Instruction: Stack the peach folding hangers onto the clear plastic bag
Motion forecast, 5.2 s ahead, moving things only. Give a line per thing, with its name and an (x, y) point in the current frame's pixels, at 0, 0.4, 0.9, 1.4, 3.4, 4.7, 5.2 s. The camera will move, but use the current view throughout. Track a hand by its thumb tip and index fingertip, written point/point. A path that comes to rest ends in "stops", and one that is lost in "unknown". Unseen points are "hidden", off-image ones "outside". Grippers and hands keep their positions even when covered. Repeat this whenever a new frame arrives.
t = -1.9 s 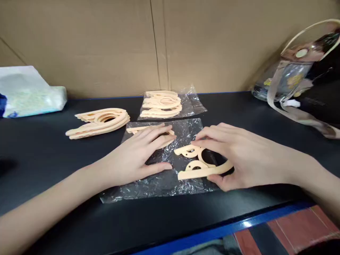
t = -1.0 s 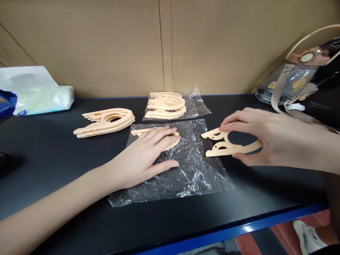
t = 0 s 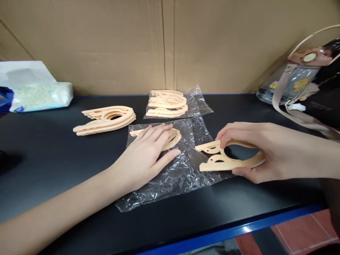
peach folding hanger: (213, 158) (202, 161) (194, 166) (176, 171) (172, 185) stops
peach folding hanger: (106, 116) (106, 116) (106, 116) (106, 116) (119, 109) (226, 141) (227, 142)
clear plastic bag: (173, 166) (172, 167) (172, 170) (172, 169) (174, 168) (177, 171) (187, 172)
left hand: (180, 151)/(178, 135) (179, 146)/(181, 135) (179, 198)/(186, 142) (179, 193)/(183, 141) (129, 123)/(116, 98) (169, 141)/(164, 127) (167, 144)/(167, 130)

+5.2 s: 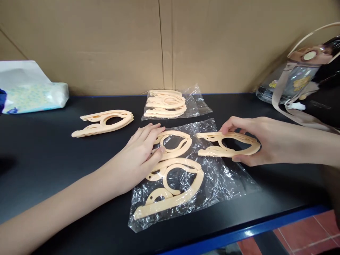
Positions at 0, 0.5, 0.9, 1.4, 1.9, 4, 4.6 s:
peach folding hanger: (227, 143) (215, 145) (204, 146) (190, 147) (177, 149) (173, 146) (173, 146)
peach folding hanger: (104, 121) (104, 121) (104, 121) (104, 121) (104, 121) hidden (197, 170)
clear plastic bag: (186, 174) (186, 176) (186, 177) (188, 180) (190, 184) stops
left hand: (166, 146)/(166, 131) (167, 145)/(171, 133) (168, 146)/(173, 133) (170, 144)/(173, 131) (180, 161)/(178, 134) unknown
right hand: (231, 155)/(224, 139) (221, 158)/(221, 143) (215, 158)/(219, 147) (200, 163)/(199, 143) (196, 162)/(191, 137) (208, 131)/(206, 112) (203, 202)/(188, 147)

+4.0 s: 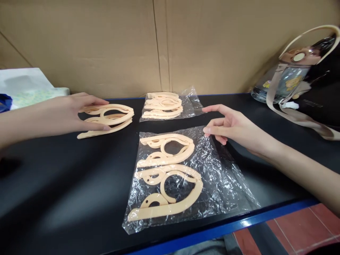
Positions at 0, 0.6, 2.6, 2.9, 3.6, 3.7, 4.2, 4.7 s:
peach folding hanger: hidden (186, 165) hidden (234, 164) (219, 164) (217, 164) (203, 170) (187, 169)
clear plastic bag: (186, 180) (186, 180) (180, 174) (180, 174) (180, 173) (178, 173) (176, 170) (176, 167)
right hand: (201, 131)/(200, 113) (193, 195)/(179, 145) unknown

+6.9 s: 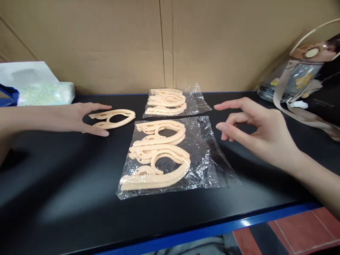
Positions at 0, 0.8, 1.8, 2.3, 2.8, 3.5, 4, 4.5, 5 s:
peach folding hanger: hidden (178, 137) (227, 131) (232, 131) (219, 140) (199, 152) (188, 153) (175, 156) (176, 155)
right hand: (217, 125)/(214, 113) (206, 181)/(197, 121) (231, 141)/(218, 117) (239, 139)/(226, 112) (227, 154)/(210, 124) (210, 167)/(195, 136) (200, 173)/(185, 135) (194, 166)/(179, 137) (199, 168)/(183, 137)

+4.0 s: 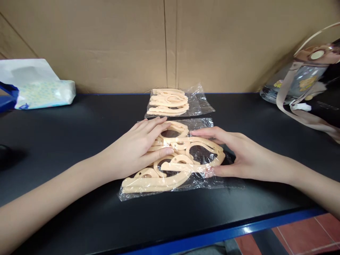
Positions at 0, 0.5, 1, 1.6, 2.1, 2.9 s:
peach folding hanger: (191, 156) (178, 158) (179, 158) (173, 156) (172, 156) (168, 162)
clear plastic bag: (175, 158) (175, 160) (178, 162) (178, 163) (179, 164) (184, 173)
left hand: (175, 151)/(171, 125) (176, 151)/(172, 127) (183, 177)/(180, 128) (185, 176)/(186, 133) (180, 174)/(188, 137) (183, 179)/(195, 148)
right hand: (203, 176)/(188, 136) (197, 169)/(181, 139) (203, 171)/(186, 138) (194, 169)/(183, 139) (207, 144)/(201, 118) (210, 131)/(201, 122)

